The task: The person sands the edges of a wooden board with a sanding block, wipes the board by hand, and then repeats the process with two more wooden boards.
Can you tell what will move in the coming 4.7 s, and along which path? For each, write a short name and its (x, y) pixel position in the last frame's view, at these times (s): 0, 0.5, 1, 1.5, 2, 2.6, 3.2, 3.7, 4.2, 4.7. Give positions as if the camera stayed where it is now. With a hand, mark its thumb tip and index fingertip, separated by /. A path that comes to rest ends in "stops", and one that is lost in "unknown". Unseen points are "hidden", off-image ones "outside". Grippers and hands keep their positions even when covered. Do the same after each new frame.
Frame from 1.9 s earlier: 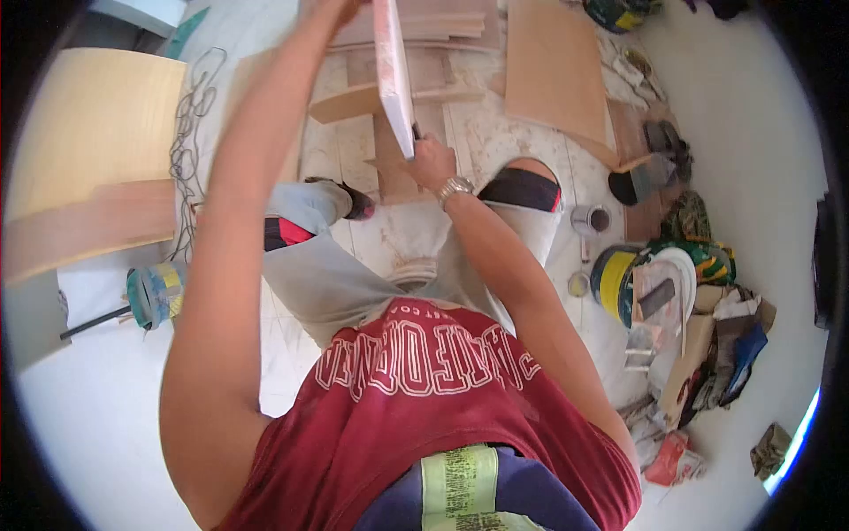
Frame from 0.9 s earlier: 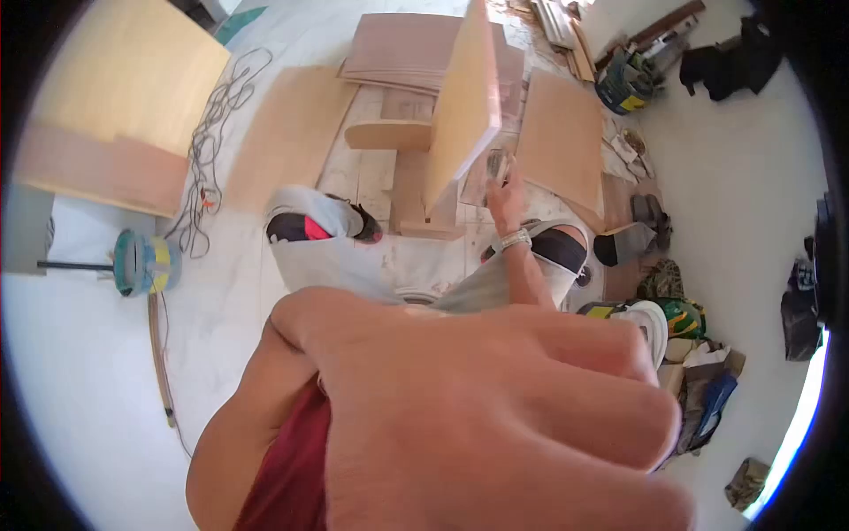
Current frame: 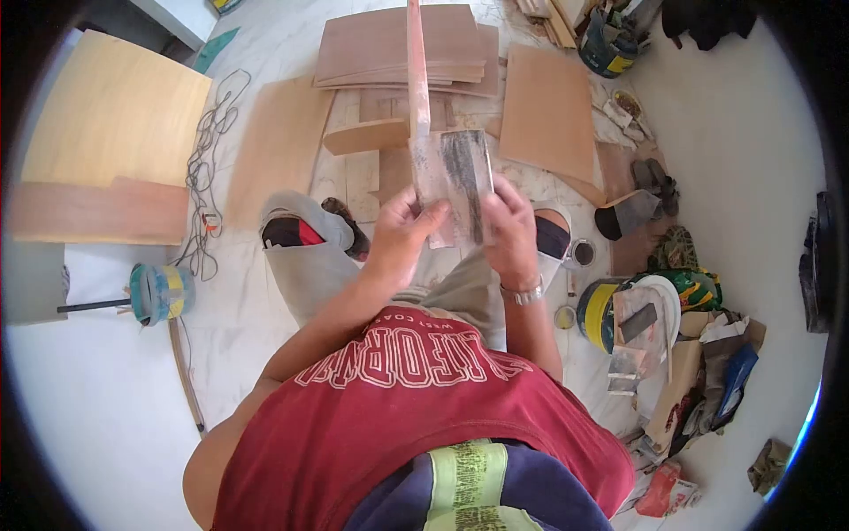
sanding block: (454, 186) (527, 130) (461, 145) (474, 158) (489, 143) (516, 132) (497, 116) (259, 175) (267, 206) (373, 69)
left hand: (442, 202)/(446, 186) (397, 133)/(414, 134) (398, 137)/(421, 115) (388, 114)/(413, 98) (339, 115)/(361, 115) (262, 195)/(280, 191) (250, 186)/(266, 147) (273, 183)/(260, 147) (268, 187)/(246, 170) (400, 71)/(364, 55)
right hand: (485, 197)/(473, 171) (519, 150)/(522, 126) (455, 170)/(457, 139) (466, 172)/(472, 146) (485, 162)/(492, 142) (525, 138)/(510, 136) (490, 161)/(498, 136) (480, 154)/(478, 141) (412, 87)/(406, 87) (393, 109)/(394, 78)

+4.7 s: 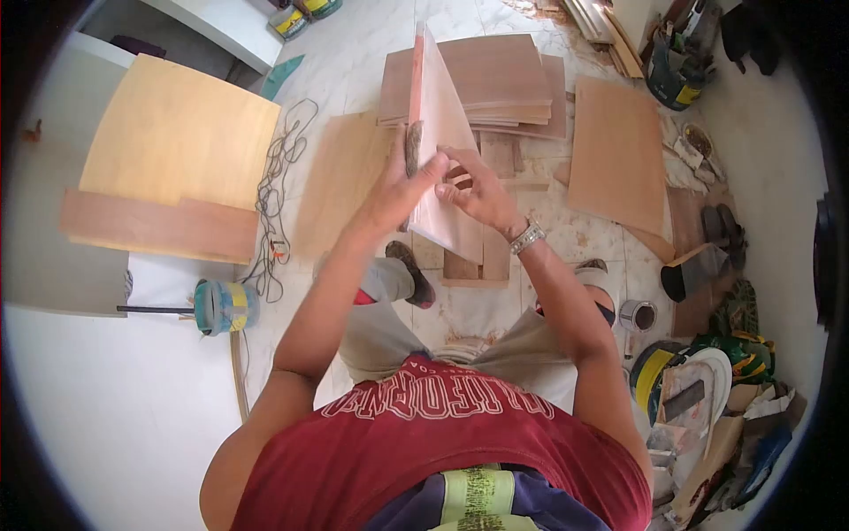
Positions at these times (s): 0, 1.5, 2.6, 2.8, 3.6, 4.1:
sanding block: (413, 149) (417, 50) (414, 106) (407, 159) (417, 42) (411, 183)
left hand: (438, 157)/(405, 127) (424, 44)/(414, 40) (427, 99)/(417, 81) (414, 146)/(405, 125) (423, 32)/(417, 28) (418, 157)/(416, 132)
right hand: (439, 191)/(441, 150) (434, 171)/(437, 129) (436, 170)/(439, 128) (431, 173)/(437, 132) (429, 194)/(436, 137) (429, 191)/(437, 132)

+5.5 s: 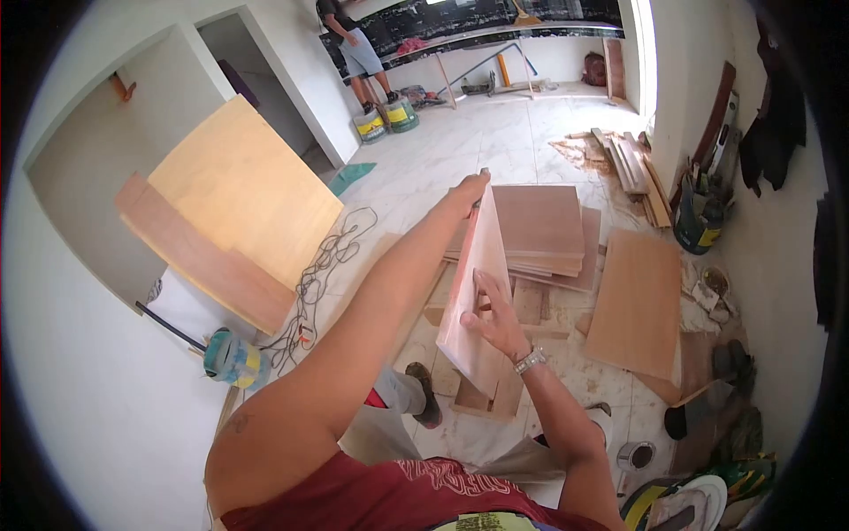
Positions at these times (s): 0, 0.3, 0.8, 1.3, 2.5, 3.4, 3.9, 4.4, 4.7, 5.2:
sanding block: (480, 190) (481, 191) (482, 189) (481, 189) (482, 188) (482, 188) (482, 189) (482, 190) (482, 195) (459, 276)
left hand: (490, 170)/(491, 187) (486, 171)/(490, 188) (486, 172)/(487, 185) (486, 170)/(485, 183) (486, 172)/(485, 177) (487, 170)/(484, 176) (486, 170)/(485, 175) (490, 173)/(495, 187) (486, 174)/(492, 187) (472, 248)/(479, 256)
right hand: (463, 319)/(476, 275) (462, 320)/(477, 272) (462, 320)/(476, 273) (466, 316)/(480, 276) (466, 319)/(479, 273) (474, 305)/(479, 280) (471, 298)/(482, 267) stops

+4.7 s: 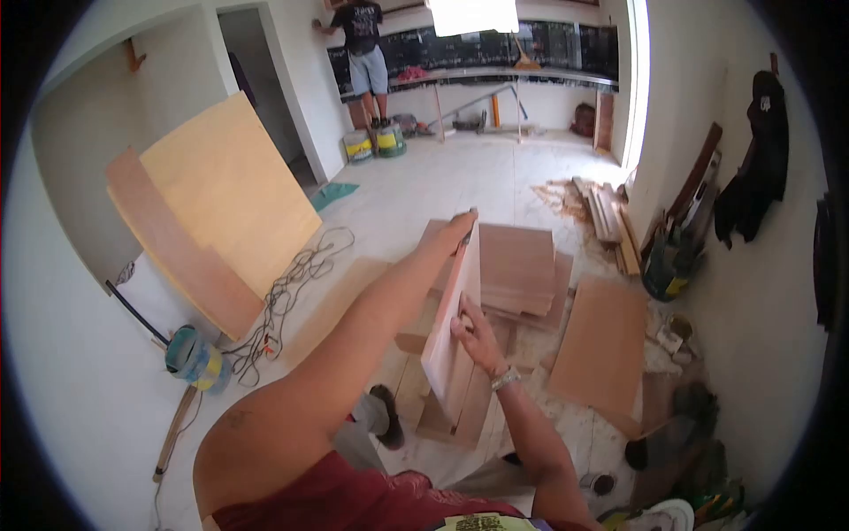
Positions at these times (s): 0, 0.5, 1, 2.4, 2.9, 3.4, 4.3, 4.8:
sanding block: (468, 230) (443, 302) (433, 330) (444, 321) hidden hidden hidden hidden
left hand: (475, 210)/(478, 223) (459, 276)/(464, 285) (451, 300)/(459, 299) (456, 307)/(455, 295) (471, 304)/(463, 272) stops
right hand: (454, 322)/(462, 297) (453, 322)/(464, 294) (455, 321)/(463, 298) (456, 324)/(462, 299) (508, 452)/(521, 453) (465, 429)/(478, 434) (466, 436)/(479, 440) (469, 437)/(481, 441)

